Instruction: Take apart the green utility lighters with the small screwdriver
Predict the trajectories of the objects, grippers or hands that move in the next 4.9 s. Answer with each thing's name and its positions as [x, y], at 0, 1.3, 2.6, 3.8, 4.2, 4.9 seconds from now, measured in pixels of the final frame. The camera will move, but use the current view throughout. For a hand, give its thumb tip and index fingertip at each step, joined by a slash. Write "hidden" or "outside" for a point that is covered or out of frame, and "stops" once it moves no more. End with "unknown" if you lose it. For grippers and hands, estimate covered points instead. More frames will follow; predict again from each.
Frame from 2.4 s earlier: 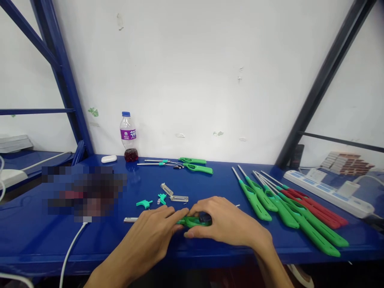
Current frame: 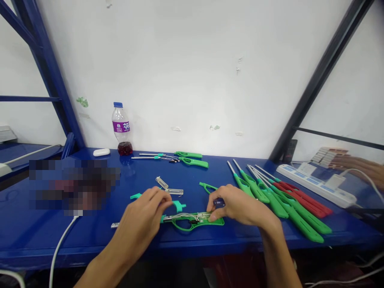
green utility lighter body: [198, 221] [195, 232] [195, 232] [195, 232] [195, 232] [189, 231]
small red and blue screwdriver: [219, 203] [208, 206] [230, 189] [202, 205] [208, 199] [210, 217]
teal lighter trigger: [179, 206] [159, 200] stops
clear lighter fuel tank: [203, 216] [196, 208] [216, 187] [192, 205] [198, 199] [191, 204]
metal lighter nozzle tube: [120, 225] [120, 225] [120, 225] [120, 225] [120, 225] [146, 230]
left hand: [166, 199]/[168, 206] [182, 210]/[189, 208] [171, 212]/[186, 201] [165, 212]/[183, 212] [158, 197]/[165, 202] [152, 225]/[164, 224]
right hand: [209, 222]/[209, 217] [189, 213]/[193, 214] [212, 190]/[208, 187] [188, 212]/[182, 206] [193, 205]/[190, 202] [203, 242]/[198, 222]

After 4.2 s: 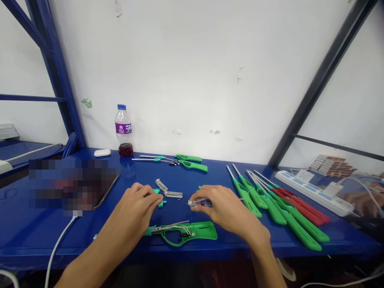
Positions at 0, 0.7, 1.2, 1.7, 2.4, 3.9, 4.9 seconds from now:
green utility lighter body: [191, 232] [188, 234] [187, 231] [186, 229] [187, 229] [175, 219] [192, 172]
green lighter casing half: [201, 188] [201, 188] [201, 188] [201, 188] [201, 188] [201, 188] [217, 198]
small red and blue screwdriver: [207, 203] [209, 221] [210, 222] [210, 223] [211, 223] [238, 229] [272, 215]
metal lighter nozzle tube: [149, 231] [147, 231] [137, 226] [121, 212] [112, 198] [146, 162] [151, 160]
left hand: [157, 199]/[164, 204] [150, 228]/[163, 227] [149, 221]/[170, 216] [151, 217]/[176, 214] [149, 195]/[170, 191] [163, 167]/[163, 161] [159, 165]/[158, 159]
right hand: [192, 208]/[189, 205] [201, 246]/[197, 226] [203, 241]/[202, 225] [205, 237]/[203, 225] [205, 238]/[201, 225] [199, 240]/[191, 220] [222, 203]/[222, 198]

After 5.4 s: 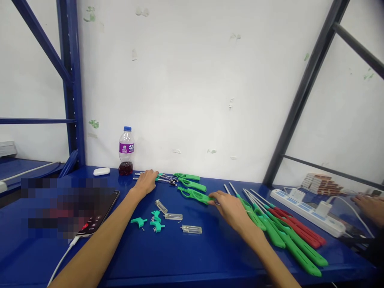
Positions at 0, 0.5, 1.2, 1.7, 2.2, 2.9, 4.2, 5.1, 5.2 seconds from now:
green lighter casing half: [199, 197] [192, 193] [196, 189] stops
small red and blue screwdriver: [217, 202] [204, 197] [223, 199] [238, 200] [237, 239] hidden [211, 211] [213, 207] [213, 208]
green utility lighter body: [248, 224] [248, 224] [248, 225] [241, 214] [190, 246] [192, 241] [188, 237] stops
right hand: [210, 201]/[209, 199] [198, 197]/[199, 195] [229, 197]/[236, 200] [230, 200]/[235, 204] [193, 257]/[193, 254] [221, 191]/[206, 214] [209, 195]/[206, 202] [216, 192]/[210, 190] [214, 193]/[211, 191]

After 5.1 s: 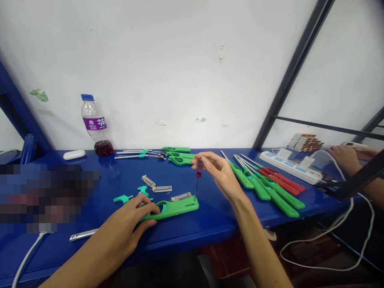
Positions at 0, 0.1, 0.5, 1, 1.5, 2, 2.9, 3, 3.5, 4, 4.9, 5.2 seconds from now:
small red and blue screwdriver: [199, 176] [199, 177] [202, 181] [196, 187] [199, 184] [200, 180] [200, 183] [201, 184] [202, 180] [201, 180] [199, 180] [201, 178]
left hand: [154, 216]/[159, 216] [153, 216]/[159, 217] [153, 215]/[160, 217] [152, 225]/[159, 221] [152, 225]/[156, 223] [154, 214]/[156, 217] stops
right hand: [201, 161]/[196, 159] [199, 162]/[196, 161] [202, 168]/[200, 168] [205, 171]/[199, 175] [207, 171]/[204, 175] [201, 168]/[197, 168] [205, 170]/[198, 171] [206, 173]/[199, 174] [204, 165]/[197, 168] [207, 162]/[200, 170] [202, 168]/[198, 169] [201, 163]/[195, 162]

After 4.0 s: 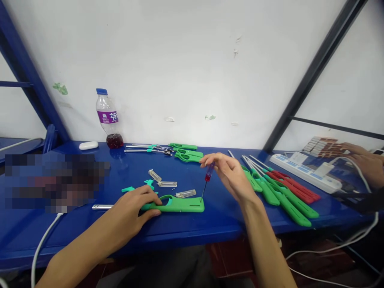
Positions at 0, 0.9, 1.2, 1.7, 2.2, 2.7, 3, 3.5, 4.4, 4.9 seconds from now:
small red and blue screwdriver: [208, 178] [205, 178] [207, 176] [225, 165] hidden hidden hidden [222, 182] stops
green utility lighter body: [180, 205] [179, 205] [181, 204] [180, 204] [188, 197] [197, 189] [191, 195] [186, 207] [181, 207] [181, 207]
left hand: [160, 208]/[162, 208] [160, 207]/[163, 207] [160, 207]/[159, 210] [159, 208]/[157, 213] [162, 198]/[164, 201] [165, 202]/[174, 196] [166, 204]/[173, 198] [168, 208]/[172, 211] [161, 207]/[166, 212] [164, 207]/[166, 212]
right hand: [215, 160]/[207, 168] [209, 166]/[205, 166] [209, 161]/[203, 159] [222, 154]/[217, 149] [202, 170]/[198, 175] [198, 199]/[192, 187] [196, 202]/[193, 196] [181, 220]/[179, 205] [174, 221]/[176, 209] [176, 217]/[176, 210]

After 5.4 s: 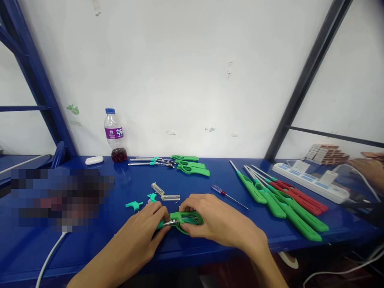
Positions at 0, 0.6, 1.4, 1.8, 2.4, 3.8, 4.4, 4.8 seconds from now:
green utility lighter body: [186, 223] [191, 228] [201, 223] [194, 223] [194, 224] [198, 225] [193, 228] [191, 227]
green lighter casing half: [186, 216] [191, 208] [219, 200] [218, 204] [215, 209] [196, 190] [187, 195] [184, 197]
left hand: [168, 223]/[167, 229] [170, 223]/[171, 230] [173, 226]/[171, 232] [167, 222]/[163, 226] [170, 227]/[173, 215] [189, 235]/[190, 219] [185, 236]/[191, 219] [185, 235]/[191, 220]
right hand: [184, 226]/[180, 220] [183, 215]/[184, 208] [207, 176]/[211, 170] [211, 175]/[210, 179] [197, 184]/[201, 176] [190, 189]/[185, 176] [181, 203]/[176, 181] [179, 205]/[173, 183]

